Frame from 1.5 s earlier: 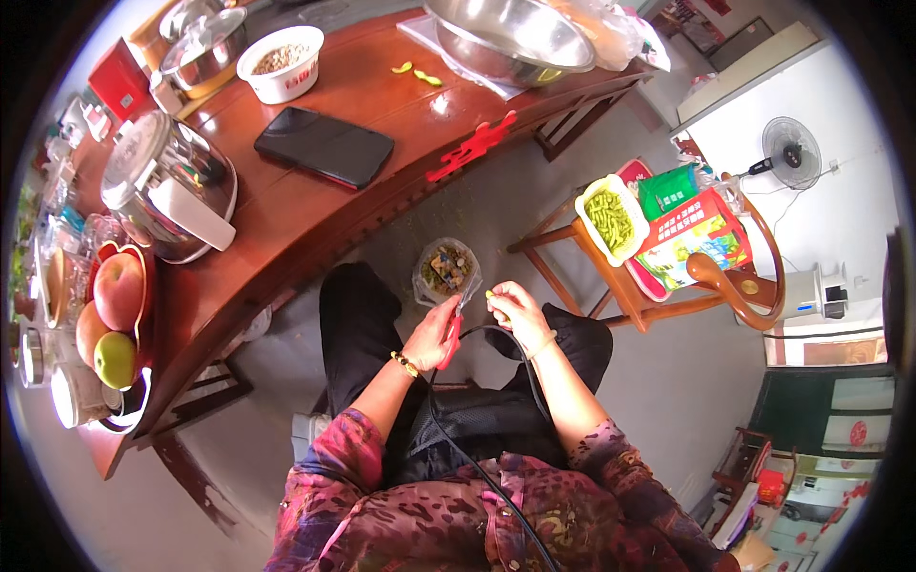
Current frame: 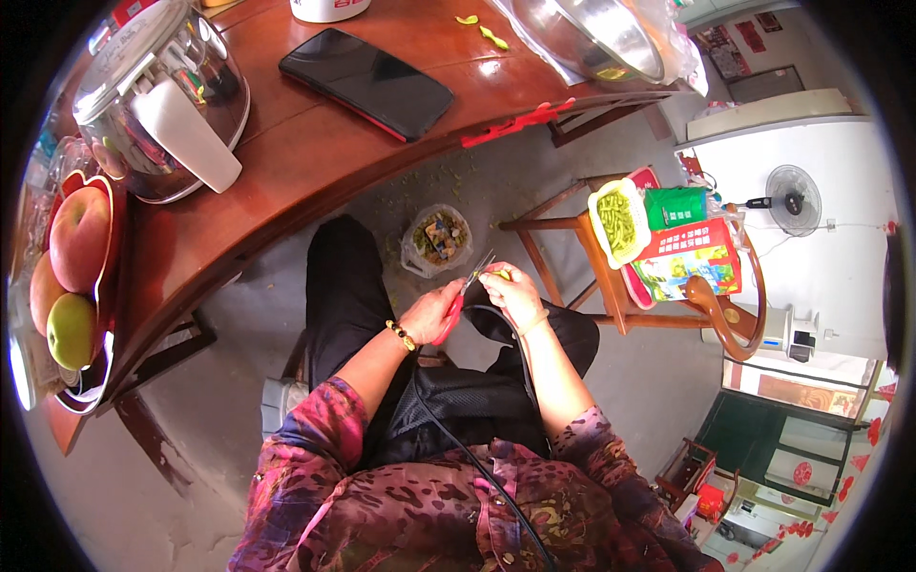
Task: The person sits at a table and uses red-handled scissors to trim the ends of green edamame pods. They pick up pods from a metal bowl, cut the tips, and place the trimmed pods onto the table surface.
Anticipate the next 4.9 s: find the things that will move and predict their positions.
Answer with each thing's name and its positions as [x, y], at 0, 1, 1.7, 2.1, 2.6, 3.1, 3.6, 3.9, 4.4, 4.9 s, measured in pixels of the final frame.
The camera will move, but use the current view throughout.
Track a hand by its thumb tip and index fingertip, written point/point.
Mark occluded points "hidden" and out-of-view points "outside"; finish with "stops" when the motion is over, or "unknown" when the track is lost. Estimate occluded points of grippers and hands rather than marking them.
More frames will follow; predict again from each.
red-handled scissors: [458, 300] [461, 296] [462, 300] [459, 301] [453, 276] [443, 282] [456, 281] [460, 293] stops
small bunch of edamame pods: [501, 275] [482, 270] [479, 276] [477, 279] [522, 268] [566, 257] [506, 279] [495, 277] stops
left hand: [454, 316]/[461, 282] [460, 308]/[465, 268] [459, 310]/[463, 290] [453, 320]/[460, 294] [452, 297]/[459, 270] [445, 302]/[449, 276] [454, 304]/[462, 272] stops
right hand: [485, 276]/[486, 273] [485, 279]/[477, 284] [486, 282]/[483, 286] [484, 283]/[484, 281] [553, 252]/[546, 254] [573, 248]/[568, 236] [505, 262]/[502, 249] [488, 271]/[490, 264] [482, 281]/[483, 277] [481, 276]/[484, 273]

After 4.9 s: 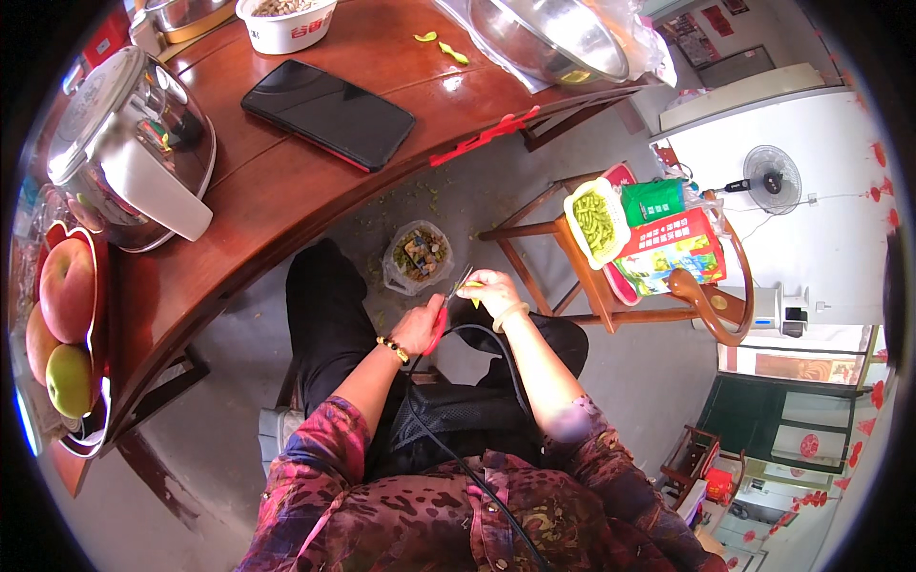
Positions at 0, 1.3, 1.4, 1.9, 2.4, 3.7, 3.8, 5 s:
small bunch of edamame pods: [474, 292] [469, 276] [470, 276] [481, 277] [609, 244] [455, 289] [456, 288] [479, 274]
right hand: [461, 290]/[464, 287] [461, 280]/[472, 277] [460, 279]/[471, 277] [464, 281]/[473, 278] [623, 230]/[614, 229] [460, 298]/[459, 301] [460, 298]/[460, 302] [482, 268]/[475, 266]

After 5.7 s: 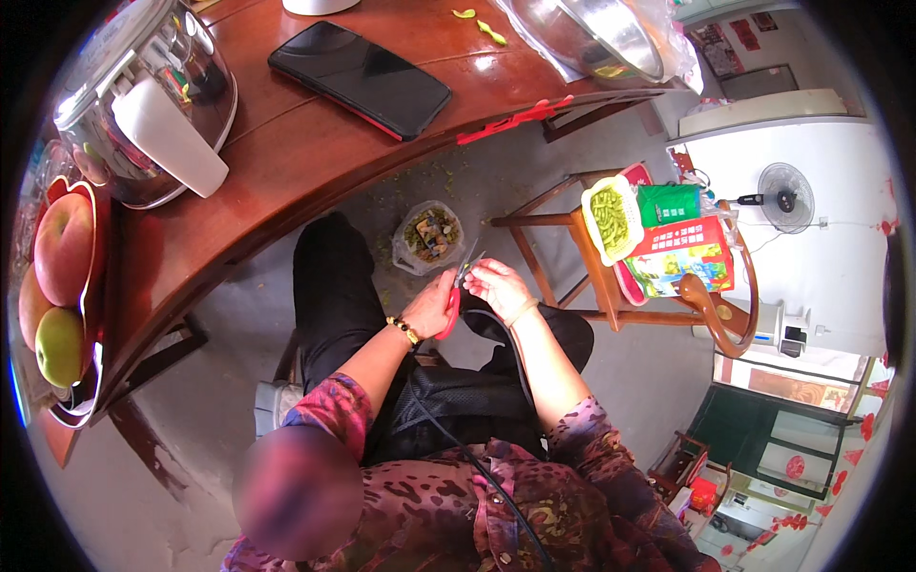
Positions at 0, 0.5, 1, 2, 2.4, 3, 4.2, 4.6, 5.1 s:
red-handled scissors: [457, 290] [455, 294] [416, 287] [392, 294] [396, 291] [449, 282] [490, 306] [479, 306] [483, 311]
small bunch of edamame pods: [469, 277] [494, 273] [517, 268] hidden hidden hidden hidden hidden hidden
long edamame pod: [491, 31] [491, 31] [491, 31] [491, 31] [486, 32] [502, 262] [514, 291] stops
left hand: [451, 302]/[457, 269] [451, 306]/[450, 288] [424, 307]/[429, 271] [396, 308]/[413, 283] [395, 305]/[415, 278] [451, 314]/[456, 265] [483, 324]/[483, 297] [477, 332]/[483, 289] [478, 328]/[483, 286]
right hand: [477, 267]/[473, 266] [478, 267]/[475, 267] [525, 269]/[517, 268] [573, 101]/[560, 87] [492, 29]/[492, 31] [509, 257]/[500, 251] [518, 289]/[510, 281] [517, 284]/[515, 281] [512, 296]/[506, 290]

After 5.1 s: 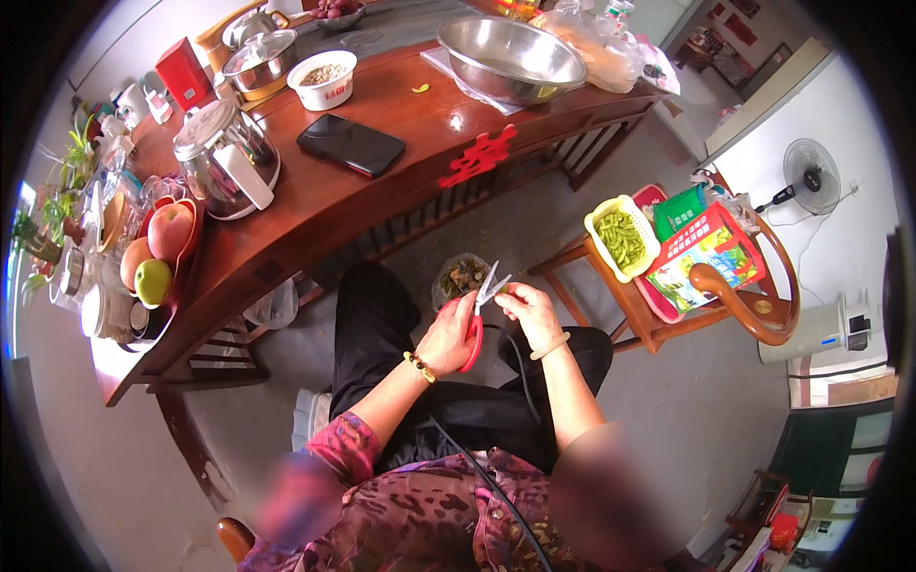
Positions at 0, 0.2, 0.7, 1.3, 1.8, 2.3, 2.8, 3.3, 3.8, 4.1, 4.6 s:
red-handled scissors: [477, 315] [480, 316] [482, 320] [478, 327] [427, 318] [441, 322] [441, 316] [443, 321] [430, 318] [424, 309] [441, 247]
large metal bowl: [511, 60] [511, 60] [511, 60] [511, 60] [511, 60] [511, 60] [511, 60] [511, 60] [517, 58] [523, 42] [562, 197]
short edamame pod: [421, 89] [421, 89] [421, 89] [421, 89] [421, 89] [421, 89] [460, 110] hidden hidden hidden hidden
left hand: [474, 331]/[473, 292] [475, 335]/[478, 296] [477, 337]/[479, 308] [474, 340]/[474, 324] [435, 332]/[436, 312] [446, 335]/[449, 320] [447, 329]/[451, 313] [449, 335]/[451, 316] [436, 330]/[438, 313] [430, 327]/[432, 299] [469, 256]/[454, 227]
right hand: [499, 298]/[496, 296] [496, 308]/[493, 303] [498, 311]/[496, 307] [506, 311]/[506, 304] [603, 263]/[601, 266] [451, 122]/[446, 110] [456, 118]/[460, 118] [506, 221]/[509, 217] [539, 87]/[528, 96] [548, 102]/[541, 97] [584, 276]/[581, 259]

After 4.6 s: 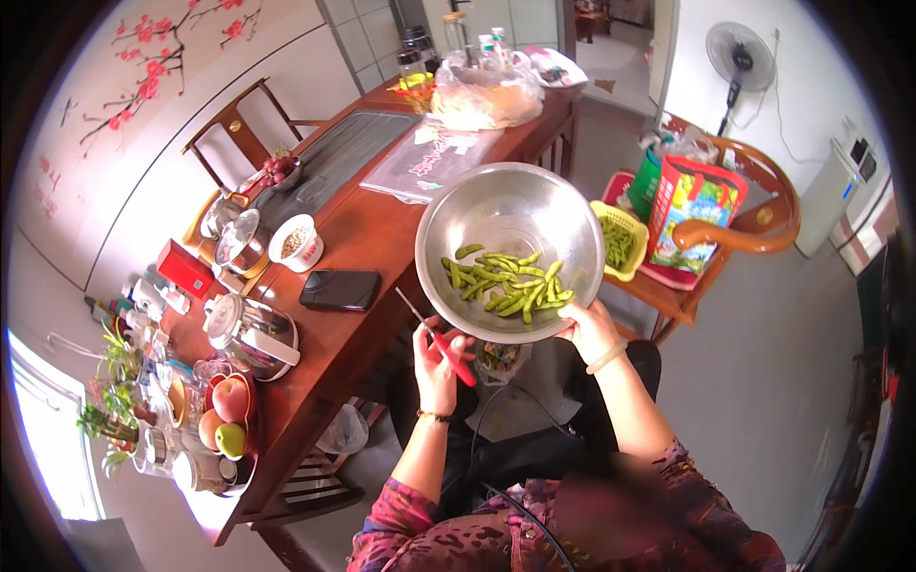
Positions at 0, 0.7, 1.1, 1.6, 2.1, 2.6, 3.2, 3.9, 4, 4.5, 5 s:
red-handled scissors: [438, 340] [469, 350] [479, 347] [482, 355] [486, 358] [479, 356] [474, 353] [477, 357] [474, 358] [473, 361] [472, 366]
large metal bowl: [510, 253] [544, 308] [555, 309] [554, 318] [557, 322] [549, 319] [543, 318] [533, 323] [528, 326] [524, 329] [519, 334]
large handful of edamame pods: hidden hidden [539, 337] [550, 357] [536, 345] [549, 318] [546, 319] [551, 325] [550, 325] [542, 321] [478, 255]
left hand: [461, 337]/[442, 319] [487, 355]/[476, 343] [498, 353]/[485, 342] [497, 358]/[482, 349] [504, 362]/[487, 357] [495, 361]/[480, 353] [494, 359]/[477, 356] [491, 361]/[474, 355] [488, 362]/[472, 357] [489, 366]/[471, 363] [486, 370]/[470, 367]
right hand: [564, 305]/[559, 291] [602, 336]/[607, 325] [543, 355]/[520, 321] [555, 380]/[539, 354] [534, 353]/[529, 338] [542, 311]/[536, 315] [542, 333]/[540, 322] [550, 343]/[547, 331] [544, 343]/[542, 331] [535, 341]/[528, 323] [461, 277]/[461, 261]

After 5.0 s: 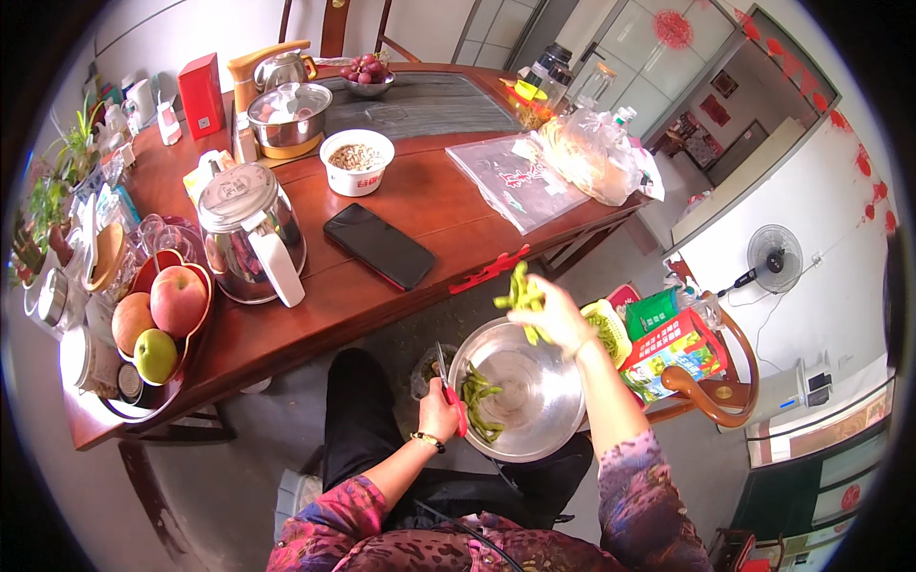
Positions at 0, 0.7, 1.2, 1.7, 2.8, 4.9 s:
red-handled scissors: [448, 390] [450, 395] [458, 404] [462, 403] [446, 392] [454, 397]
large metal bowl: [517, 389] [519, 390] [533, 401] [539, 402] [519, 386] [534, 395]
large handful of edamame pods: [522, 297] [452, 216] stops
medium handful of edamame pods: hidden hidden [487, 408] [514, 404] [465, 205] hidden
small handful of edamame pods: hidden hidden hidden [504, 442] [489, 421] [542, 416]
left hand: [460, 401]/[445, 390] [460, 403]/[445, 393] [470, 417]/[455, 398] [476, 416]/[462, 399] [457, 404]/[442, 391] [468, 410]/[454, 394]
right hand: [511, 314]/[517, 298] [466, 237]/[461, 202] [483, 427]/[480, 385] [516, 421]/[509, 401] [454, 215]/[454, 192] [550, 413]/[557, 404]

